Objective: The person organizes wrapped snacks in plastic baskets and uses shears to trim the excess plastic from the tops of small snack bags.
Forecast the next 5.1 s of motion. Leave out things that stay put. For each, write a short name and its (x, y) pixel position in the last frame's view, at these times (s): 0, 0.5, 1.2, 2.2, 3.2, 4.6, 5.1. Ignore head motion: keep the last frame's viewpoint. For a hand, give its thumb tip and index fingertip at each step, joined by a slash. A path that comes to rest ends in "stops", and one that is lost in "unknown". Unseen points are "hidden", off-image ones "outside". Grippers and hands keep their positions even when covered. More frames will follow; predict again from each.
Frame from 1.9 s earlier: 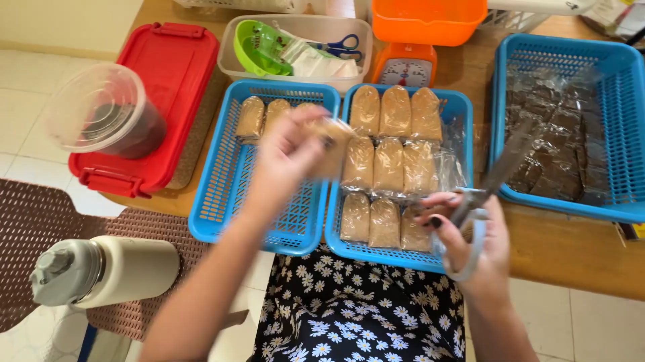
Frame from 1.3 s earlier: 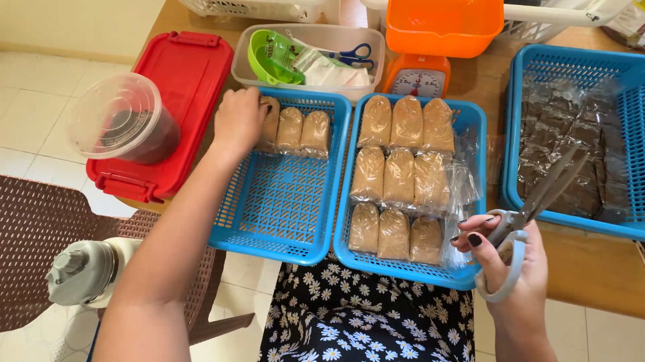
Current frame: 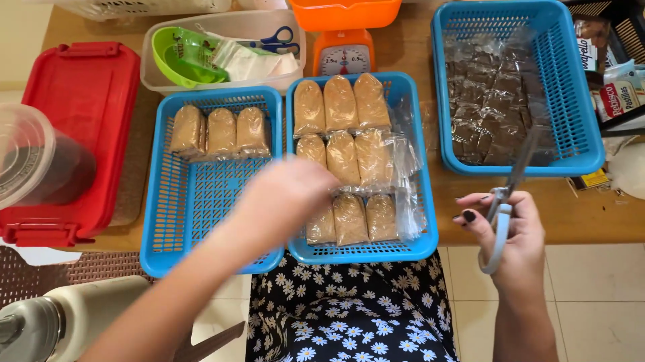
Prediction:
large shears with gray-blue handles: (503, 199) (493, 201) (508, 200) (491, 201) (454, 200) (436, 193) (421, 204)
small tan snack bag: (350, 219) (350, 219) (350, 219) (350, 219) (351, 227) (382, 209) (372, 231)
left hand: (319, 195)/(323, 196) (370, 208)/(372, 212) (420, 104)/(420, 109) (385, 92)/(394, 100) (335, 218)/(346, 215) (365, 214)/(365, 205) (366, 209)/(376, 177)
right hand: (470, 214)/(488, 205) (462, 214)/(479, 206) (472, 214)/(489, 207) (457, 215)/(473, 207) (428, 221)/(441, 206) (393, 224)/(416, 201) (384, 237)/(400, 208)

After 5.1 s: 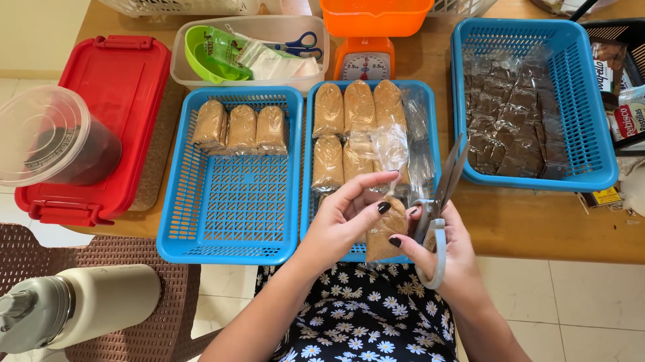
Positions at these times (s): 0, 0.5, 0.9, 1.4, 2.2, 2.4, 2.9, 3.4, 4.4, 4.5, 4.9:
large shears with gray-blue handles: (435, 208) (431, 209) (459, 211) (449, 224) (445, 221) (445, 222) (473, 206) (503, 212) (467, 199) (459, 197) (438, 186)
small tan snack bag: (386, 230) (381, 231) (357, 224) (358, 238) (363, 234) (367, 230) (423, 209) (445, 211) (416, 199) (408, 197) (330, 162)
clear plastic offcut: hidden hidden hidden hidden hidden (401, 153) (398, 125) (418, 184) hidden hidden hidden
left hand: (383, 207)/(395, 177) (374, 203)/(385, 178) (364, 199)/(376, 164) (375, 213)/(400, 183) (381, 217)/(406, 179) (382, 214)/(402, 173) (403, 161)/(416, 148) (429, 164)/(430, 159) (405, 195)/(413, 159) (399, 194)/(405, 161) (318, 154)/(324, 136)
right hand: (397, 238)/(413, 211) (392, 238)/(406, 209) (455, 240)/(450, 223) (459, 255)/(457, 249) (453, 245)/(464, 248) (455, 251)/(460, 246) (432, 231)/(449, 217) (456, 231)/(475, 218) (421, 216)/(446, 199) (416, 211)/(438, 198) (398, 209)/(412, 184)

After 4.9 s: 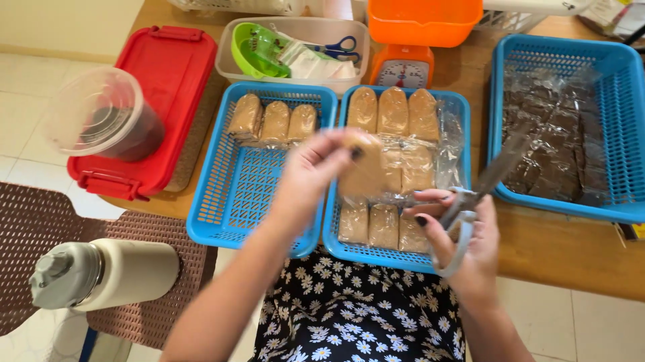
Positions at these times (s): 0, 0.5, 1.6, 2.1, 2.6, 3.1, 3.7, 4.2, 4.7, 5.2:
large shears with gray-blue handles: (470, 201) (513, 212) (526, 215) (529, 215) (517, 219) (481, 219) (486, 208) (498, 207) (493, 207) (499, 212)
small tan snack bag: (363, 166) (280, 119) stops
small tan snack bag: (353, 222) (353, 222) (353, 222) (353, 222) (358, 232) (358, 233) (429, 207) (440, 217) (438, 211) (444, 214)
left hand: (352, 157)/(360, 140) (278, 102)/(275, 92) (274, 136)/(266, 106) (273, 138)/(268, 106) (359, 219)/(360, 219) (357, 221)/(362, 219) (443, 185)/(446, 175) (461, 190)/(467, 163) (425, 205)/(429, 176) (427, 210)/(438, 199)
right hand: (426, 220)/(442, 197) (465, 225)/(485, 214) (477, 224)/(497, 215) (480, 225)/(499, 216) (472, 230)/(491, 220) (442, 240)/(454, 224) (439, 224)/(464, 210) (448, 220)/(470, 209) (448, 217)/(468, 212) (449, 223)/(473, 215)

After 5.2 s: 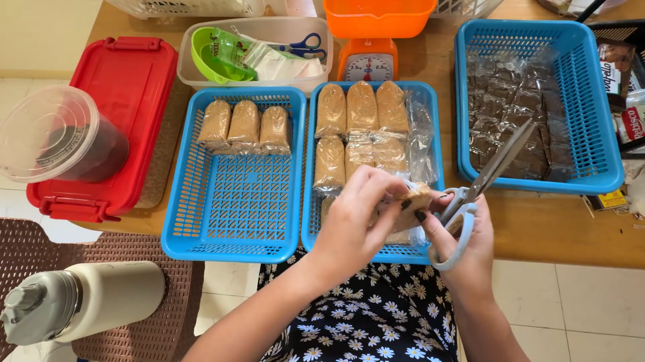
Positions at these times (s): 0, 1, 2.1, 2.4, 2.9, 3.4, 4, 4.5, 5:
large shears with gray-blue handles: (468, 196) (474, 209) (458, 217) (457, 217) (457, 209) (497, 218) (514, 219) (501, 210) (454, 208)
small tan snack bag: (413, 204) (382, 219) (381, 231) (381, 229) (395, 211) (438, 221) (450, 221) (444, 215) (402, 219)
clear plastic offcut: hidden hidden hidden hidden (415, 156) (416, 161) (422, 181) (423, 172) (423, 172)
left hand: (397, 202)/(405, 190) (390, 192)/(400, 163) (400, 212)/(419, 175) (400, 211)/(418, 175) (404, 190)/(405, 154) (412, 173)/(416, 170) (420, 189)/(429, 177) (403, 179)/(418, 163) (389, 207)/(403, 183)
right hand: (422, 212)/(444, 202) (462, 252)/(464, 226) (468, 243)/(480, 239) (467, 237)/(479, 237) (418, 248)/(436, 212) (448, 235)/(471, 220) (463, 232)/(491, 214) (455, 227)/(478, 212) (416, 231)/(434, 206)

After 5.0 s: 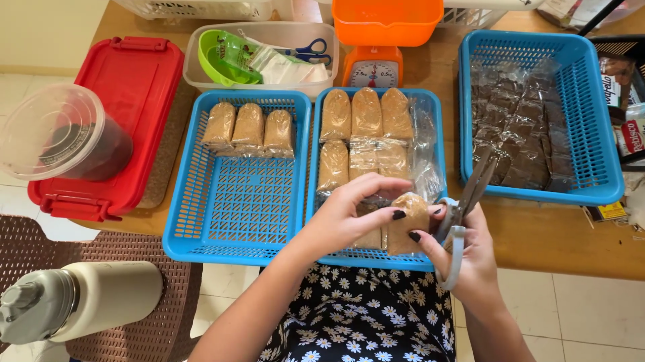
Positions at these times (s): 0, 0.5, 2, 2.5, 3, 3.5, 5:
large shears with gray-blue handles: (459, 213) (448, 197) (499, 212) (506, 213) (506, 214) (483, 213) (459, 218)
small tan snack bag: (407, 223) (370, 199) (283, 128) stops
small tan snack bag: (397, 230) (397, 230) (397, 230) (398, 233) (400, 231) (403, 232) (404, 213)
left hand: (396, 212)/(410, 188) (363, 192)/(375, 177) (284, 132)/(285, 108) (388, 230)/(389, 232) (391, 220)/(402, 214) (380, 223)/(390, 214) (393, 190)/(397, 154)
right hand: (421, 236)/(438, 211) (405, 222)/(422, 200) (457, 227)/(477, 216) (463, 224)/(484, 217) (465, 225)/(484, 216) (437, 232)/(462, 215) (416, 236)/(434, 226)

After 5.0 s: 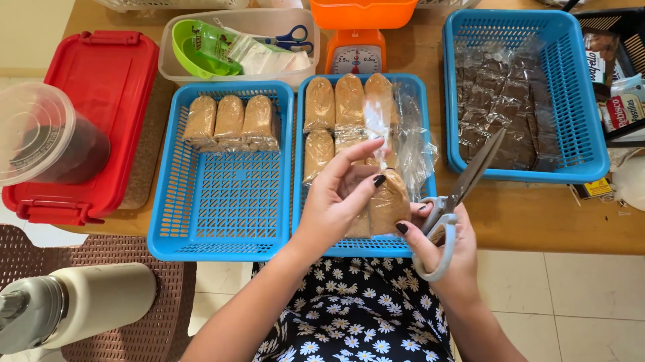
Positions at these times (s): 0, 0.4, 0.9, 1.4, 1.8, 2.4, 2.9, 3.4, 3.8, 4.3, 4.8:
large shears with gray-blue handles: (446, 206) (440, 206) (462, 213) (456, 213) (454, 216) (449, 216) (445, 221) (439, 221) (440, 214) (465, 212) (502, 210)
small tan snack bag: (389, 204) (385, 207) (367, 213) (373, 224) (376, 230) (373, 227) (384, 236) (385, 239) (384, 232) (419, 219) (447, 218)
clear plastic offcut: hidden hidden hidden hidden hidden hidden hidden hidden (422, 159) (394, 141) (409, 211)
left hand: (377, 181)/(380, 143) (374, 184)/(391, 148) (379, 184)/(399, 150) (393, 200)/(411, 169) (396, 205)/(413, 175) (390, 204)/(408, 174) (399, 214)/(421, 185) (403, 221)/(423, 188) (397, 216)/(419, 180) (384, 181)/(395, 164) (404, 235)/(384, 229)
right hand: (404, 226)/(422, 215) (404, 229)/(418, 215) (467, 247)/(461, 233) (466, 242)/(472, 238) (465, 247)/(475, 240) (456, 236)/(466, 240) (452, 241)/(462, 241) (454, 241)/(440, 241) (442, 237)/(447, 234) (429, 231)/(444, 213) (458, 229)/(476, 214)

